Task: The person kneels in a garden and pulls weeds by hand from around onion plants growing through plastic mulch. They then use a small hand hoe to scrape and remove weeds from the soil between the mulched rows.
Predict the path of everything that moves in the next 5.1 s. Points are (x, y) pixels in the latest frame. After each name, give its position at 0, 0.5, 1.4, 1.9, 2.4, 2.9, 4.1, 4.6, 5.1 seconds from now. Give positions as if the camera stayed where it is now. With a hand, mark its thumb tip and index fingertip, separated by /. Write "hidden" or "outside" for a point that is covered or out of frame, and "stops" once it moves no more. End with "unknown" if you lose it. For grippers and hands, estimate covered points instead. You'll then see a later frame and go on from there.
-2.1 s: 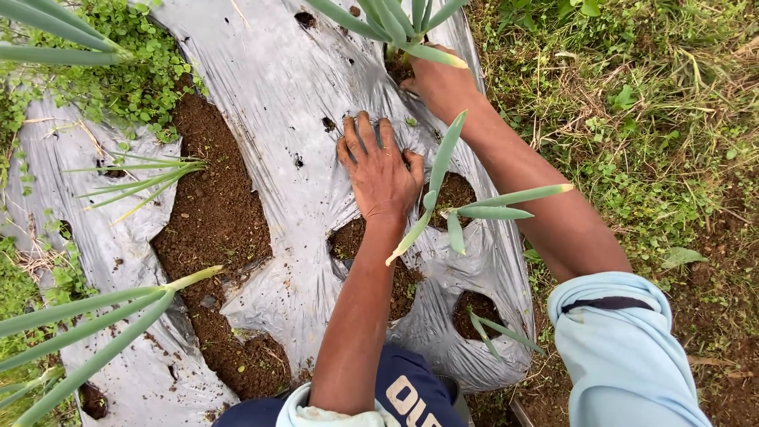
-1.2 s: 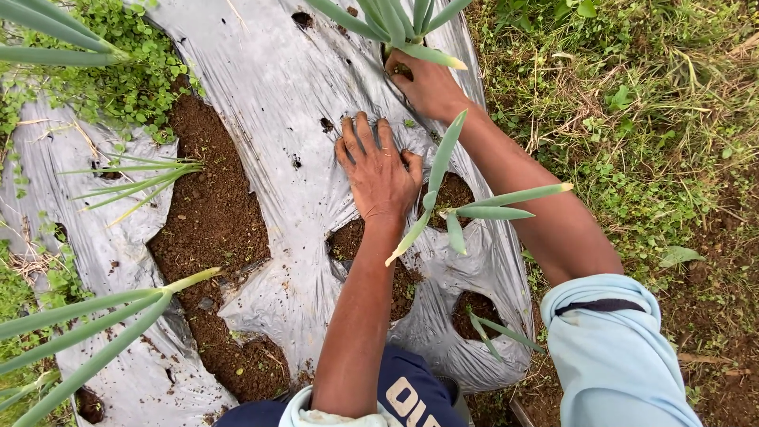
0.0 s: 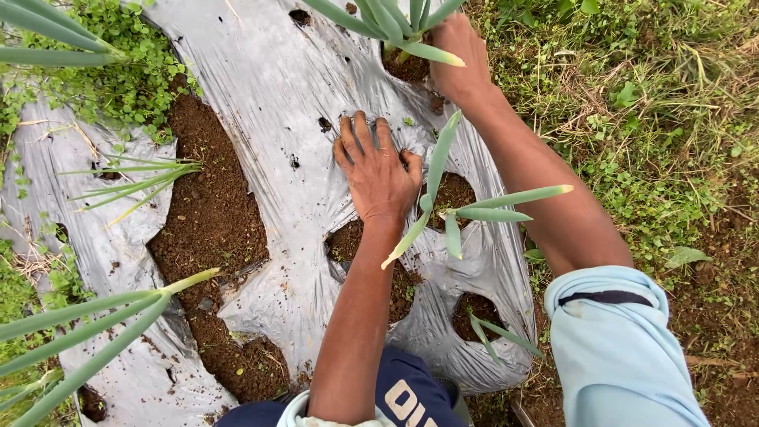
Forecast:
right hand: (436, 35)/(435, 46) (429, 61)/(426, 46) (440, 67)/(430, 51) (426, 97)/(423, 97) (444, 137)/(430, 128) (435, 54)/(427, 47) (547, 50)/(592, 36) (423, 37)/(423, 40) (414, 46)/(427, 54)

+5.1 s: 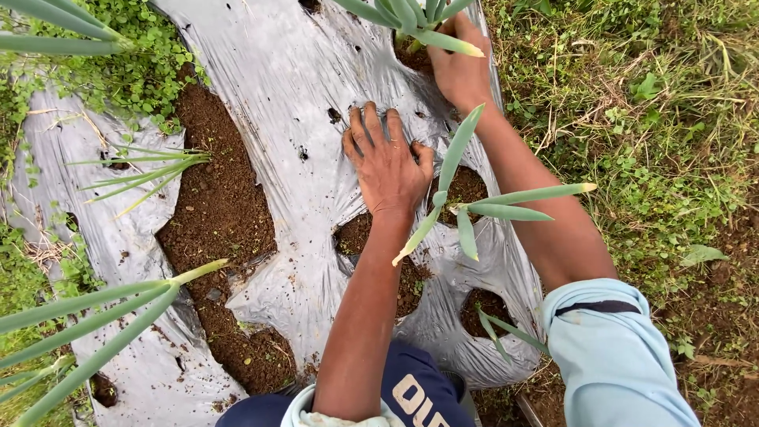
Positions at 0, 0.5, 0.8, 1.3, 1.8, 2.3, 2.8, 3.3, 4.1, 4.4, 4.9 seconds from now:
yellowed onion leaf: hidden hidden hidden hidden hidden (435, 18) (427, 48) (586, 74) (635, 329) hidden hidden
left hand: (416, 148)/(390, 113) (414, 146)/(389, 112) (413, 148)/(388, 114) (414, 146)/(388, 112) (415, 147)/(388, 112) (416, 148)/(391, 112) (415, 147)/(389, 113) (414, 148)/(386, 115) (249, 362)/(265, 349) outside unknown
right hand: (427, 35)/(440, 43) (444, 25)/(431, 36) (416, 46)/(409, 53) (411, 28)/(409, 42) (410, 34)/(407, 31) (411, 43)/(414, 32) (435, 43)/(456, 18) (586, 79)/(586, 58) (629, 340)/(608, 337) (305, 404)/(287, 419) (197, 388)/(200, 391)

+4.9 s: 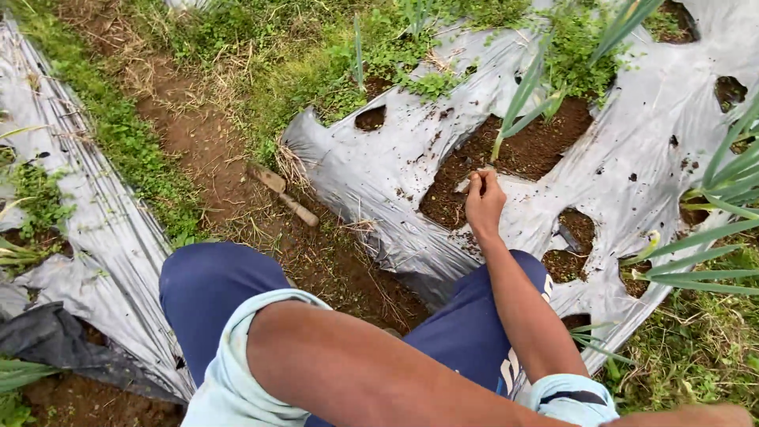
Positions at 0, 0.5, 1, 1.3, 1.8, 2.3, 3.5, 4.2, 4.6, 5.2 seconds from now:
clump of leafy green weeds: (434, 85) (434, 85) (434, 85) (434, 85) (434, 85) (434, 85) (429, 84) (444, 82) (493, 75) (437, 63)
right hand: (478, 174)/(471, 177) (409, 149)/(403, 154) (368, 163)/(366, 162) (387, 160)/(386, 162) (431, 107)/(458, 93) (433, 101)/(442, 92) (438, 98)/(435, 87) (443, 96)/(461, 86) (481, 68)/(506, 83) (441, 74)/(443, 63)

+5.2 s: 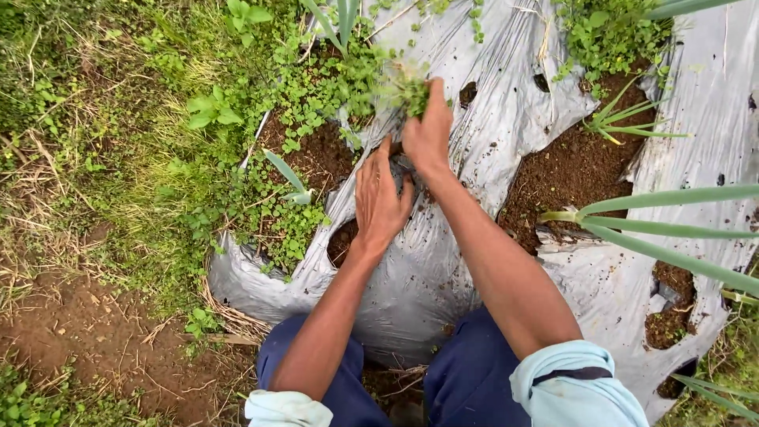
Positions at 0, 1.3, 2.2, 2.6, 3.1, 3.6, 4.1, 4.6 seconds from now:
clump of leafy green weeds: (403, 93) (474, 154) (298, 229) (298, 244) (390, 169) (334, 217) (320, 228) (322, 221)
left hand: (404, 177)/(387, 136) (431, 167)/(435, 165) (309, 224)/(319, 207) (311, 237)/(316, 227) (242, 241)/(240, 234) (302, 230)/(303, 208) (305, 202)/(301, 205) (294, 240)/(282, 232)
right hand: (417, 110)/(416, 95) (474, 165)/(491, 163) (349, 250)/(328, 219) (343, 259)/(330, 236) (376, 190)/(424, 154) (352, 231)/(359, 190) (344, 245)/(343, 213) (348, 237)/(348, 207)

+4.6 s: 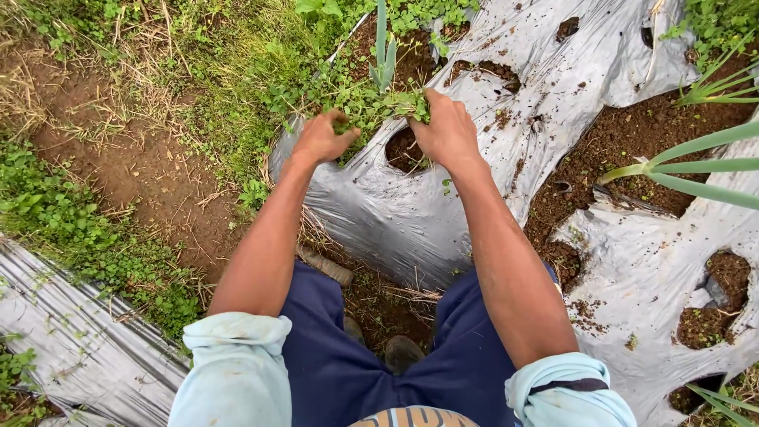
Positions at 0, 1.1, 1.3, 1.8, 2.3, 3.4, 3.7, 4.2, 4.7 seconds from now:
clump of leafy green weeds: (394, 104) (381, 104) (376, 107) (382, 97) (397, 89) (407, 81) (404, 79) (412, 79) (403, 81)
left hand: (356, 136)/(346, 128) (343, 157)/(352, 135) (346, 149)/(352, 133) (388, 116)/(357, 100) (334, 113)/(330, 90) (359, 110)/(360, 108) (377, 117)/(387, 101) (382, 105)/(372, 118) (330, 116)/(339, 107)
right hand: (413, 125)/(420, 101) (402, 124)/(412, 93) (398, 127)/(409, 95) (401, 112)/(406, 99) (409, 103)/(426, 76) (414, 93)/(433, 65) (410, 90)/(413, 76) (417, 88)/(418, 73) (410, 94)/(417, 78)

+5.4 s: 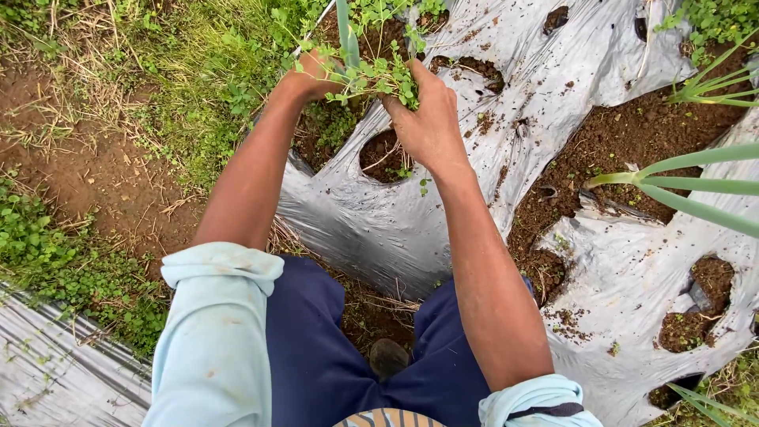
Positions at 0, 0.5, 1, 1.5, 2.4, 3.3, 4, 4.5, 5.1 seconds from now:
clump of leafy green weeds: (382, 78) (383, 79) (385, 76) (353, 102) (348, 107) (344, 116) (334, 116) stops
left hand: (341, 84)/(335, 77) (356, 58)/(356, 57) (308, 80)/(310, 67) (324, 134)/(343, 124) (292, 116)/(292, 96) (325, 90)/(334, 55) (326, 122)/(333, 101) (288, 97)/(295, 72) (315, 153)/(304, 123)
right hand: (383, 97)/(412, 58) (386, 88)/(386, 69) (386, 95)/(399, 61) (368, 124)/(377, 115) (362, 128)/(375, 105) (354, 130)/(362, 116) (348, 135)/(352, 114) (351, 133)/(358, 118) (351, 136)/(365, 103)

